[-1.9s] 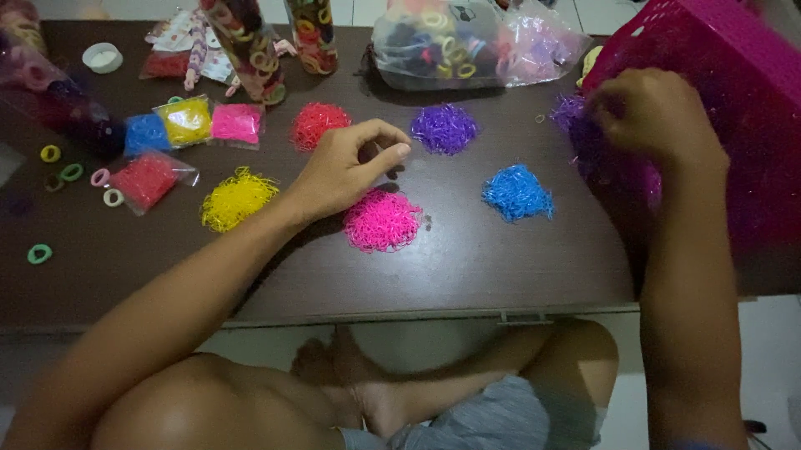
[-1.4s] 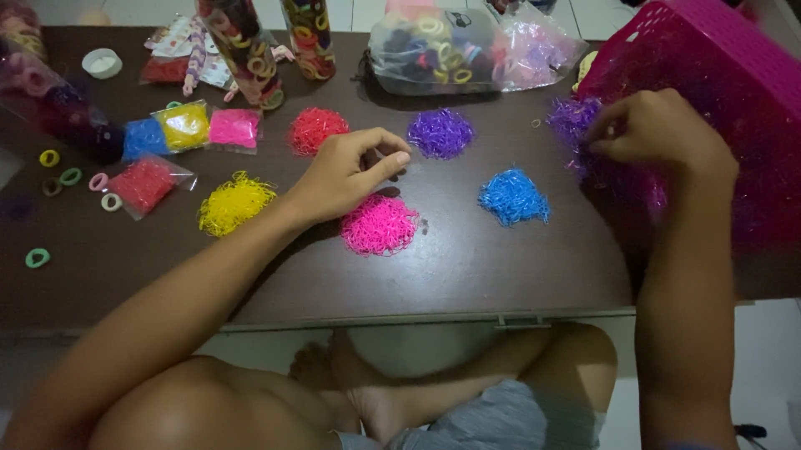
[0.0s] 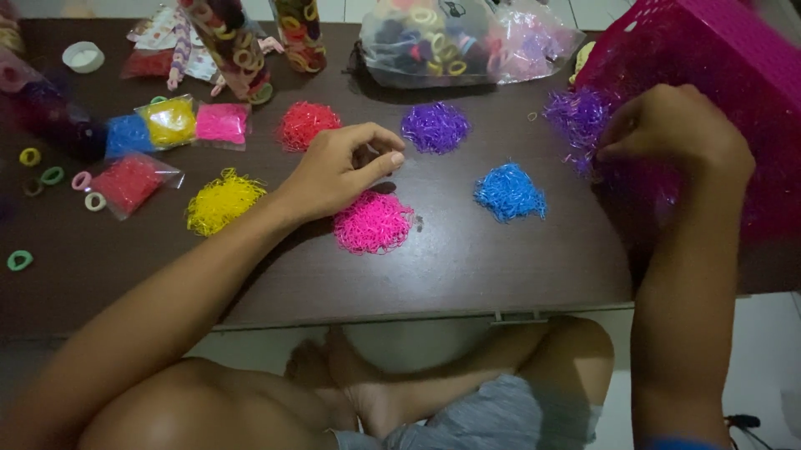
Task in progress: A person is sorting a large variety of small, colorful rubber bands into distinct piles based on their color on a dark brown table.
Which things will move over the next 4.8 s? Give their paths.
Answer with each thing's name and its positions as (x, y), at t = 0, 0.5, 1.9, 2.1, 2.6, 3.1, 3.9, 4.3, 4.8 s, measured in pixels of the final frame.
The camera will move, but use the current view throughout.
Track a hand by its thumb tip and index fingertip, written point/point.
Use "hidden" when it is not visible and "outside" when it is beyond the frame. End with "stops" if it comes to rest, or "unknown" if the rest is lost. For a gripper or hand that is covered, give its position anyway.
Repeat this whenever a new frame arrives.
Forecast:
small blue rubber band: hidden hidden hidden (534, 147) (519, 158) (507, 164) hidden hidden hidden
right hand: (606, 152)/(603, 147) (594, 133)/(590, 128) (551, 127)/(549, 122) (541, 146)/(532, 137) (527, 161)/(520, 156) (524, 159)/(518, 159) (567, 125)/(551, 121) (563, 137)/(550, 136) (559, 138)/(560, 130)

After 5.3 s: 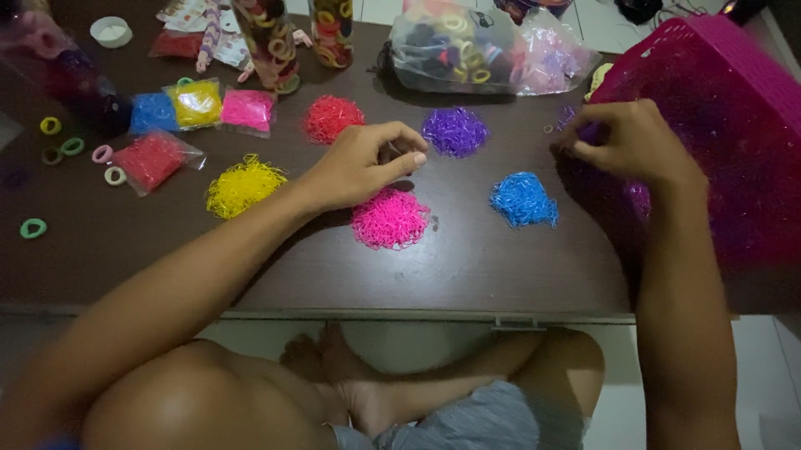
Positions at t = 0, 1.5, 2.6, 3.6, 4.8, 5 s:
left hand: (420, 159)/(428, 152) (419, 148)/(426, 148) (432, 190)/(425, 185) (425, 168)/(426, 149) stops
right hand: (575, 148)/(566, 144) (556, 152)/(555, 140) (463, 160)/(472, 170) (555, 129)/(554, 119) (566, 130)/(561, 122) (565, 120)/(560, 119)

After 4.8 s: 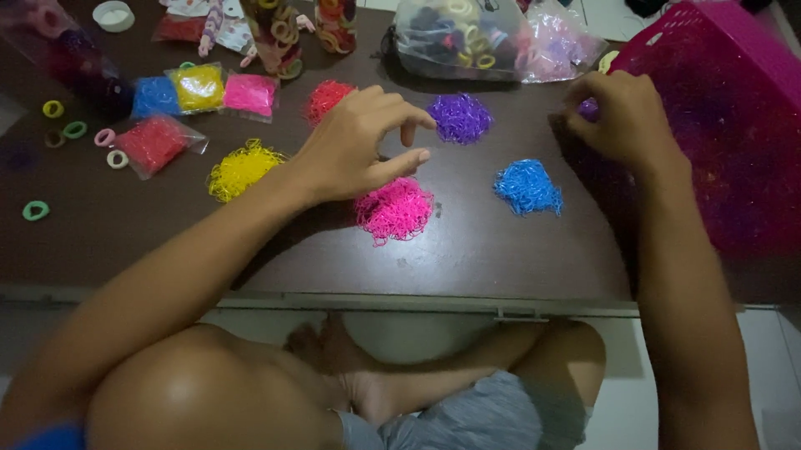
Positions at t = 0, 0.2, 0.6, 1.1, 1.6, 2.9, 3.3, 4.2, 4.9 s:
small red rubber band: hidden hidden (443, 154) (325, 117) hidden hidden hidden hidden hidden
left hand: (427, 159)/(431, 130) (426, 157)/(429, 128) (445, 177)/(447, 151) (324, 125)/(323, 115) (254, 142)/(234, 130) (354, 211)/(371, 190) (422, 176)/(433, 152) (406, 151)/(406, 124) (347, 79)/(347, 95)
right hand: (572, 116)/(566, 108) (571, 106)/(565, 105) (450, 154)/(459, 159) (511, 96)/(522, 103) (622, 49)/(627, 63) (580, 131)/(579, 111) (550, 140)/(558, 131) (411, 135)/(411, 144) (542, 101)/(543, 83)

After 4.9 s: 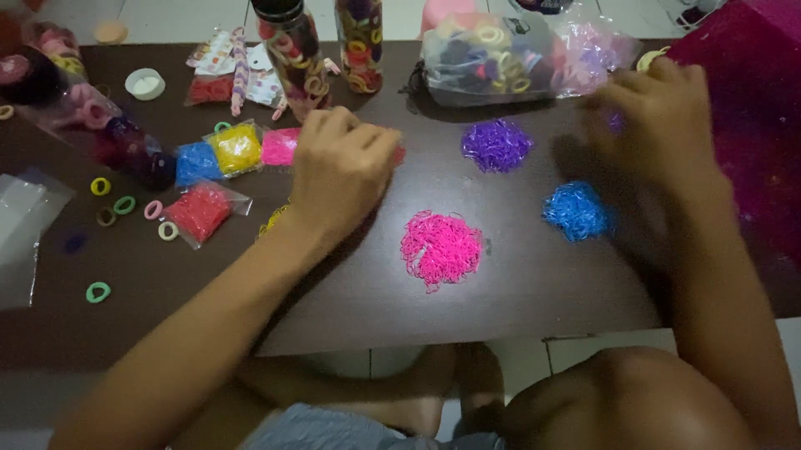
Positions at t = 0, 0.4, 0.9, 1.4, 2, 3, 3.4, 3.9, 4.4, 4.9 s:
left hand: (386, 131)/(388, 147) (360, 130)/(364, 145) (381, 143)/(377, 117) (386, 144)/(380, 102) (391, 151)/(383, 111) (472, 312)/(500, 245) (476, 300)/(492, 256) stops
right hand: (584, 120)/(584, 102) (596, 123)/(605, 113) (596, 119)/(610, 106) (601, 119)/(610, 102) (534, 122)/(535, 116) (653, 132)/(639, 128) (686, 133)/(678, 119) (655, 155)/(649, 144) (661, 143)/(657, 137) (640, 141)/(631, 134)

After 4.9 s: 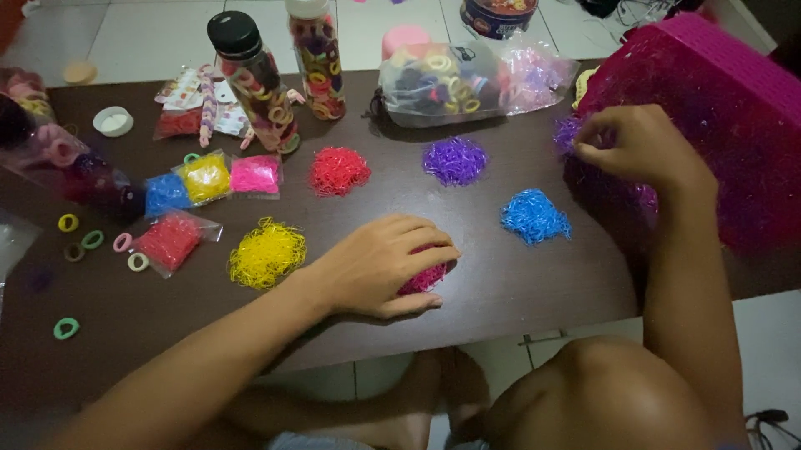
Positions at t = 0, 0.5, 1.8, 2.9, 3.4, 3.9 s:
right hand: (581, 149)/(573, 144) (572, 150)/(569, 142) (557, 164)/(553, 153) (566, 144)/(563, 133) (572, 139)/(568, 125) (560, 147)/(556, 133)

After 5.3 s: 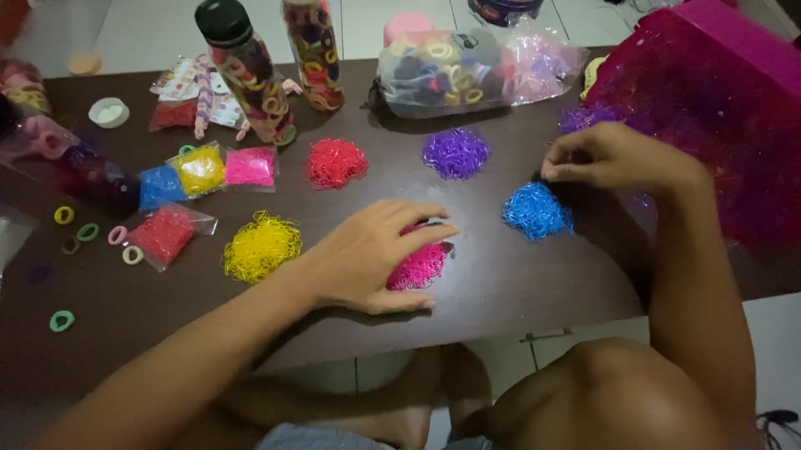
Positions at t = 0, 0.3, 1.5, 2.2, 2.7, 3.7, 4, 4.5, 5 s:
small pink rubber band: hidden hidden hidden hidden hidden (569, 138) (535, 147) (434, 232) hidden
left hand: (435, 303)/(456, 228) (416, 319)/(451, 228) (423, 314)/(452, 226) (426, 307)/(452, 223) (428, 306)/(452, 222) (429, 280)/(443, 199) (431, 277)/(439, 196) (431, 302)/(442, 193) (428, 307)/(454, 233)
right hand: (550, 176)/(540, 175) (605, 109)/(587, 96) (597, 171)/(589, 172) (599, 161)/(590, 150) (601, 152)/(590, 145) (565, 145)/(566, 132) (530, 154)/(535, 147) (438, 216)/(442, 215) (594, 134)/(579, 123)

